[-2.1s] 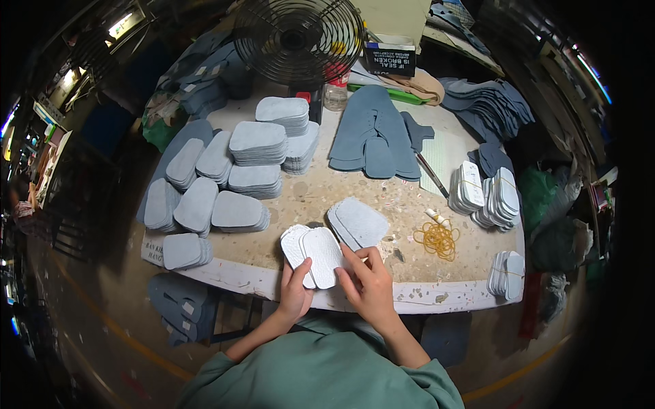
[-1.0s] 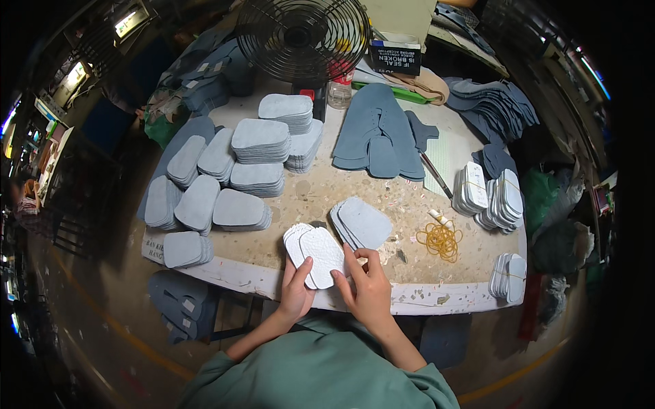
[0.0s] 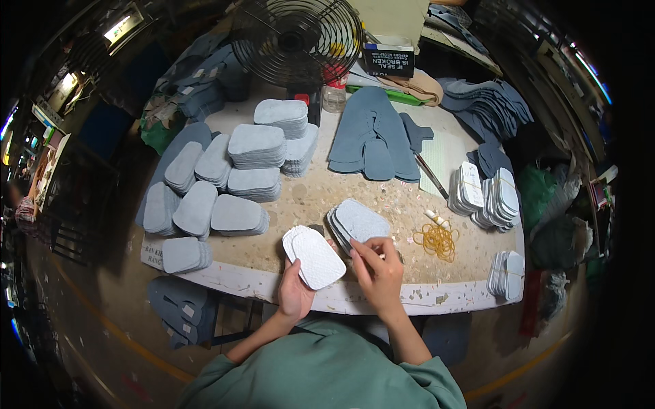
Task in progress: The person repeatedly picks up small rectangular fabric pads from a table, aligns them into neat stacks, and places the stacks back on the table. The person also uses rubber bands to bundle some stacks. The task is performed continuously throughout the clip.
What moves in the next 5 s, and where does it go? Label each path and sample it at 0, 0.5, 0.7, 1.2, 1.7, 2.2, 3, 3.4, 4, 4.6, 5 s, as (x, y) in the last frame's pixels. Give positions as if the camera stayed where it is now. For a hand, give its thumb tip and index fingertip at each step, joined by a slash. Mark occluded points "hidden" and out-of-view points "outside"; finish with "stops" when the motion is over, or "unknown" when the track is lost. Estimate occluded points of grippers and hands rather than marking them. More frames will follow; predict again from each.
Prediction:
stack of pale blue-white fabric pads: (314, 258) (315, 256) (316, 256) (320, 253) (321, 254) (321, 256) (360, 222) (360, 222) (359, 232) (313, 254) (309, 253)
left hand: (297, 257)/(310, 236) (296, 259)/(305, 236) (298, 260)/(302, 237) (307, 263)/(306, 237) (305, 263)/(307, 237) (305, 264)/(307, 236) (317, 271)/(310, 238) (318, 270)/(315, 236) (345, 263)/(331, 228) (316, 272)/(294, 230) (321, 273)/(286, 229)
right hand: (356, 254)/(355, 237) (365, 249)/(365, 230) (344, 270)/(344, 249) (349, 264)/(350, 246) (349, 263)/(349, 247) (350, 264)/(350, 248) (350, 266)/(348, 246) (369, 248)/(374, 227) (347, 205)/(361, 214) (333, 246)/(321, 203) (338, 239)/(323, 204)

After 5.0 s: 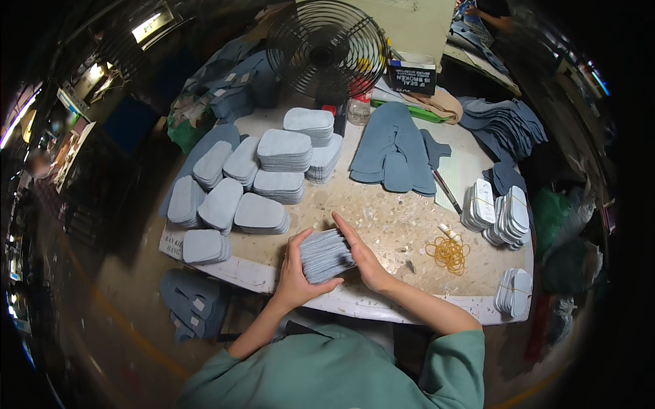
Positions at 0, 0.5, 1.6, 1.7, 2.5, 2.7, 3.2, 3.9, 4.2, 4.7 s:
stack of pale blue-white fabric pads: (325, 255) (325, 255) (261, 245) stops
stack of pale blue-white fabric pads: (516, 210) (516, 210) (516, 210) (516, 210) (511, 206) (511, 206) (421, 236) (363, 285) (366, 302) (341, 256)
yellow rubber band: hidden hidden hidden hidden (513, 199) (514, 199) (424, 224) (411, 256) (452, 249) hidden
left hand: (334, 276)/(305, 231) (333, 277)/(307, 231) (267, 269)/(266, 250) (260, 265)/(260, 247) (363, 300)/(369, 291) (362, 298)/(368, 291) (364, 268)/(374, 239) (355, 292)/(364, 274) (349, 299)/(365, 288) (333, 269)/(327, 242)
right hand: (354, 244)/(343, 211) (332, 267)/(334, 217) (338, 251)/(331, 244) (336, 251)/(329, 244) (497, 213)/(524, 198) (499, 214)/(524, 201) (411, 257)/(443, 217) (409, 258)/(412, 253) (458, 251)/(460, 246) (370, 266)/(370, 252)

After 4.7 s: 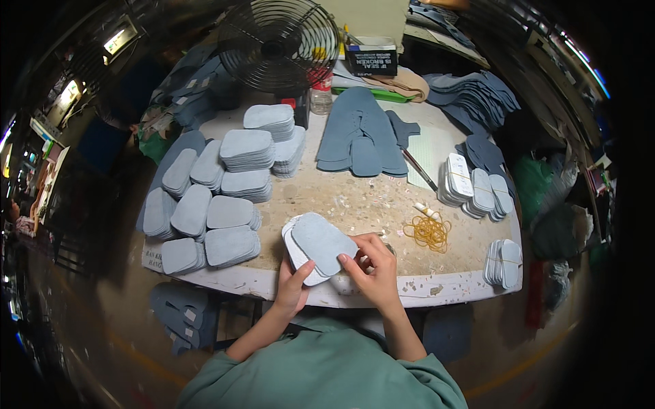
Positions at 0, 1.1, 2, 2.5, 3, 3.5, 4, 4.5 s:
left hand: (311, 262)/(302, 236) (310, 264)/(305, 241) (295, 258)/(304, 239) (299, 258)/(302, 237) (311, 262)/(305, 238) (298, 257)/(304, 238) (307, 257)/(304, 237) (306, 258)/(305, 239)
right hand: (347, 255)/(345, 241) (349, 256)/(351, 240) (363, 246)/(365, 228) (368, 243)/(370, 225) (374, 240)/(373, 225) (370, 240)/(369, 226) (332, 267)/(341, 243) (345, 260)/(349, 248)

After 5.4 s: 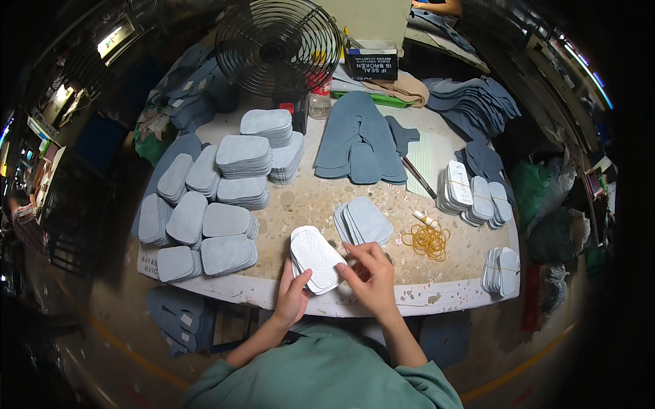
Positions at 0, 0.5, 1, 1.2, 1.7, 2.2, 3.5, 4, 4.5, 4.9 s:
left hand: (309, 272)/(303, 245) (310, 268)/(305, 245) (302, 268)/(303, 245) (305, 269)/(304, 245) (303, 268)/(301, 244) (306, 268)/(303, 245) (290, 262)/(301, 245) (291, 262)/(301, 243) (304, 266)/(303, 243) (305, 266)/(304, 244)
right hand: (343, 264)/(346, 245) (335, 267)/(339, 244) (365, 246)/(368, 230) (340, 265)/(344, 248) (347, 261)/(351, 244) (366, 245)/(369, 229) (367, 248)/(366, 234) (362, 258)/(361, 238) (344, 267)/(344, 249) (356, 259)/(355, 244)

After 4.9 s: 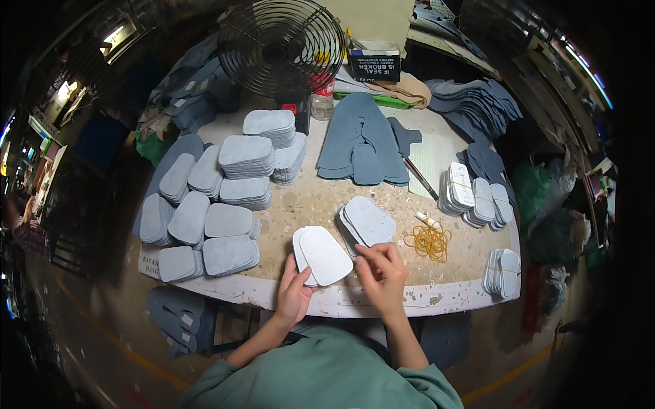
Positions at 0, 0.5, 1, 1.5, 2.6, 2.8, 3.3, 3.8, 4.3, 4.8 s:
stack of pale blue-white fabric pads: (321, 256) (318, 255) (317, 255) (319, 256) (368, 223) (368, 223) (356, 235) (343, 248) (318, 256) (307, 257)
left hand: (307, 267)/(307, 245) (298, 263)/(304, 242) (296, 263)/(305, 244) (299, 264)/(305, 243) (333, 269)/(330, 236) (336, 263)/(329, 227) (342, 260)/(330, 228) (347, 275)/(325, 230) (328, 275)/(296, 231) (328, 277)/(279, 227)
right hand: (358, 260)/(358, 245) (364, 256)/(365, 240) (380, 250)/(379, 235) (376, 256)/(376, 239) (372, 253)/(375, 235) (376, 236)/(378, 221) (348, 205)/(360, 207) (343, 248)/(351, 212) (360, 230)/(344, 202) (316, 289)/(303, 244)

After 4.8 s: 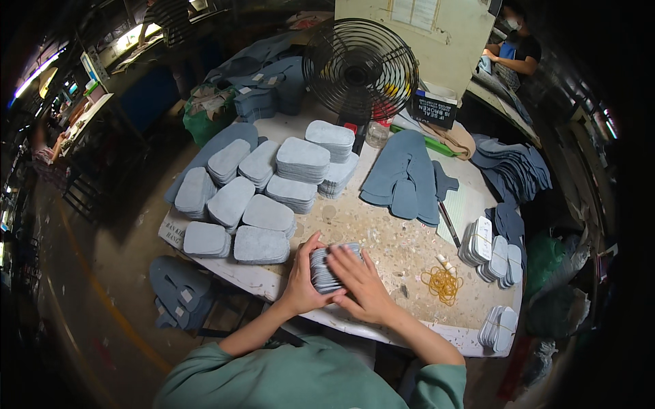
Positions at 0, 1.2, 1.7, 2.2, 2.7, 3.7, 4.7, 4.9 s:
stack of pale blue-white fabric pads: (334, 268) (262, 218) stops
stack of pale blue-white fabric pads: (514, 265) (514, 265) (508, 253) (517, 249) (388, 274) (335, 263) (355, 258) (343, 257)
yellow rubber band: hidden hidden hidden hidden (374, 273) (331, 284) hidden hidden
left hand: (345, 292)/(315, 234) (314, 308)/(315, 298) (360, 315)/(369, 307) (362, 313)/(375, 298) (347, 290)/(365, 259) (318, 248)/(340, 242) (330, 290)/(339, 248) (305, 273)/(333, 256)
right hand: (332, 300)/(333, 255) (305, 210)/(315, 195) (491, 262)/(513, 238) (500, 249)/(526, 237) (366, 296)/(397, 246) (350, 315)/(353, 312) (347, 284)/(375, 247) (332, 293)/(347, 262)

